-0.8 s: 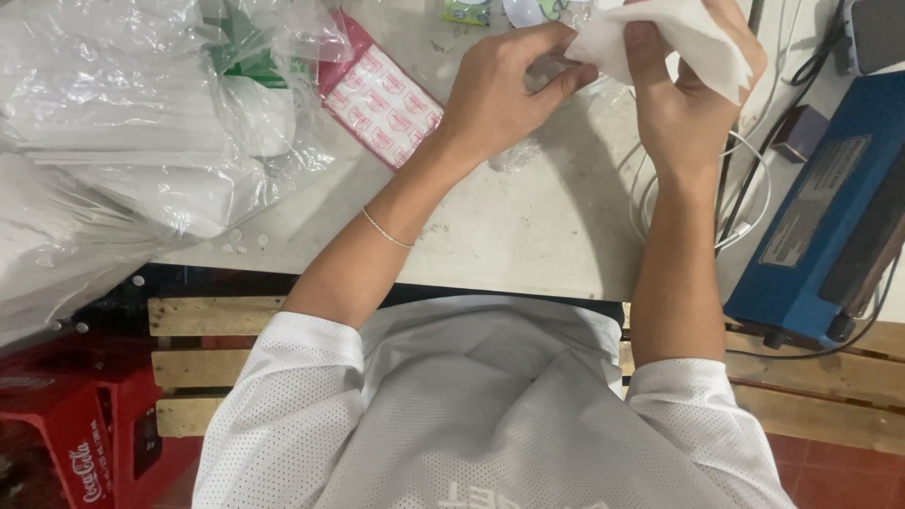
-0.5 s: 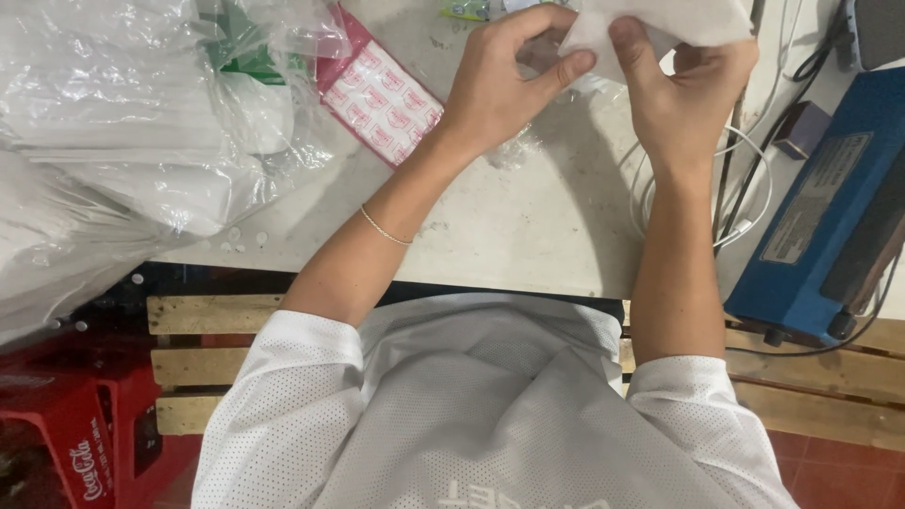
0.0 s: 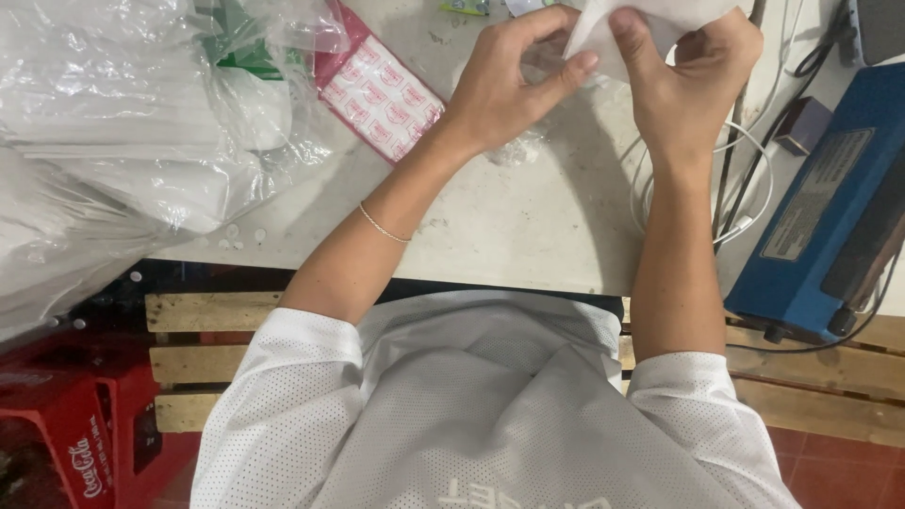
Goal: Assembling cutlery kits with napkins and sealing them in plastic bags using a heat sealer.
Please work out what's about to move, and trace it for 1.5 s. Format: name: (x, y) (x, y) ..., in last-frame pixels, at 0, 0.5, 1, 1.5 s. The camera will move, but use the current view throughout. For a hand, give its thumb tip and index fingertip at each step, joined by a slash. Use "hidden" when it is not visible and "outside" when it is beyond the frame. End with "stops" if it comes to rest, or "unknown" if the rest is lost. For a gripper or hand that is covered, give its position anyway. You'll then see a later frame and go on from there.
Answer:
white paper napkin: (636, 14) (599, 17) (564, 19) (548, 24)
small clear plastic bag with white cutlery: (566, 85) (548, 86) stops
left hand: (601, 54)/(610, 38) (573, 9)/(549, 34) (566, 1)/outside (569, 10)/outside
right hand: (625, 17)/(632, 6) (572, 45)/outside (593, 21)/outside (615, 15)/(607, 26)

